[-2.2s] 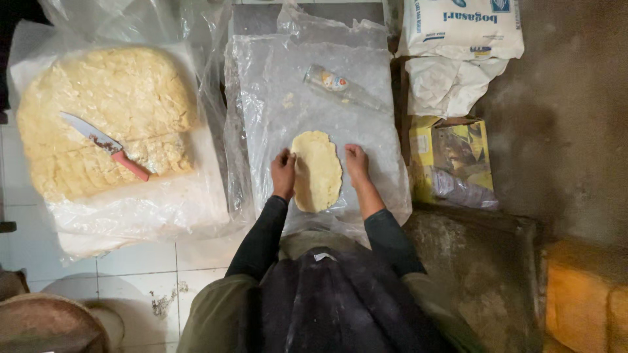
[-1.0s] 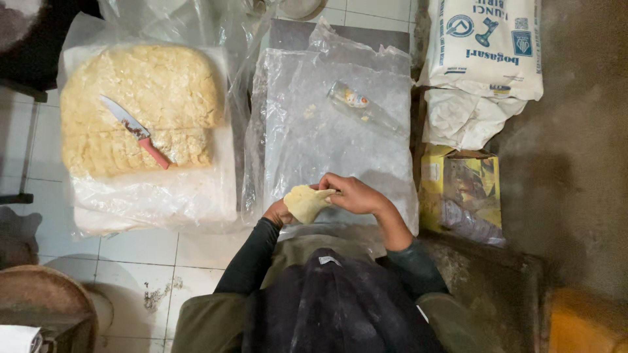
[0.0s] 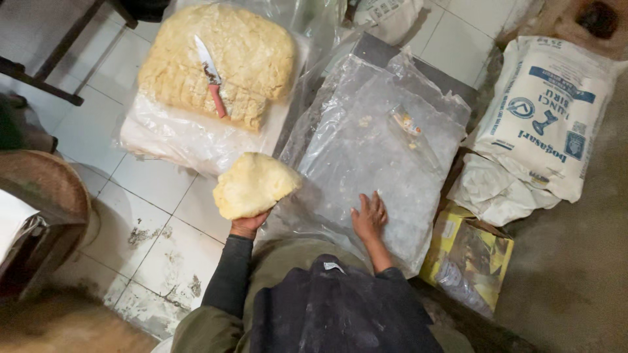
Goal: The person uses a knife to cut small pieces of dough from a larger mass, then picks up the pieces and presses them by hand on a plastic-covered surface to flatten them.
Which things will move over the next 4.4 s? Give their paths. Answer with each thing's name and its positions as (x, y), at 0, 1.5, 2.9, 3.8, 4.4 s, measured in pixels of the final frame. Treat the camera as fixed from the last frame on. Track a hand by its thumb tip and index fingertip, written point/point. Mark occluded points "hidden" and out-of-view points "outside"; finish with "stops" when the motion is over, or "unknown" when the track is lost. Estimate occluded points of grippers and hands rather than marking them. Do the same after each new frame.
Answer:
left hand: (236, 185)/(251, 172) (182, 208)/(189, 208) (252, 178)/(260, 180) (236, 193)/(240, 199) (232, 191)/(235, 199)

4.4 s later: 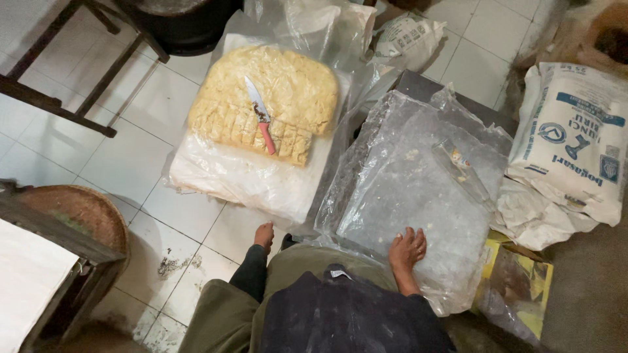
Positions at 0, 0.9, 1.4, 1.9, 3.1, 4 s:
left hand: (272, 218)/(275, 225) (267, 209)/(274, 207) (299, 200)/(295, 185) (297, 176)/(297, 164) (288, 145)/(292, 146) (290, 134)/(298, 129)
right hand: (399, 233)/(411, 223) (395, 234)/(407, 225) (392, 229)/(404, 219) (389, 227)/(402, 218) (383, 227)/(400, 219) (383, 226)/(400, 218)

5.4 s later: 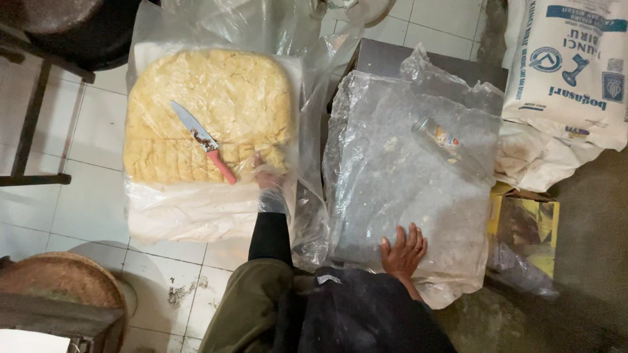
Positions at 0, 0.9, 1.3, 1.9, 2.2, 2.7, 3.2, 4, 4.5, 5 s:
small chunk of dough: (272, 160) (278, 163) (278, 162) (275, 160) (274, 161) (272, 169) (260, 217) (194, 306) (386, 210) (400, 202)
left hand: (257, 156)/(263, 145) (279, 153)/(265, 143) (279, 150)/(270, 145) (281, 141)/(279, 135) (281, 149)/(262, 143) (278, 169)/(278, 159) (261, 215)/(261, 203) (195, 294)/(203, 284) (391, 201)/(392, 196) (396, 195)/(383, 185)
right hand: (384, 238)/(400, 227) (386, 237)/(402, 226) (385, 236)/(401, 224) (386, 235)/(402, 225) (386, 236)/(403, 225) (387, 237)/(403, 226) (388, 236)/(404, 225) (389, 237)/(403, 224) (410, 228)/(416, 215) (407, 219)/(414, 207)

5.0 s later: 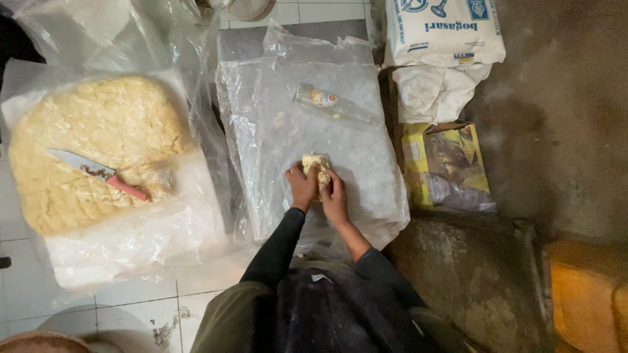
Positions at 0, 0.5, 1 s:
left hand: (311, 166)/(301, 161) (307, 158)/(320, 152) (306, 156)/(318, 148)
right hand: (325, 183)/(329, 171) (324, 159)/(327, 150) (321, 157)/(324, 153)

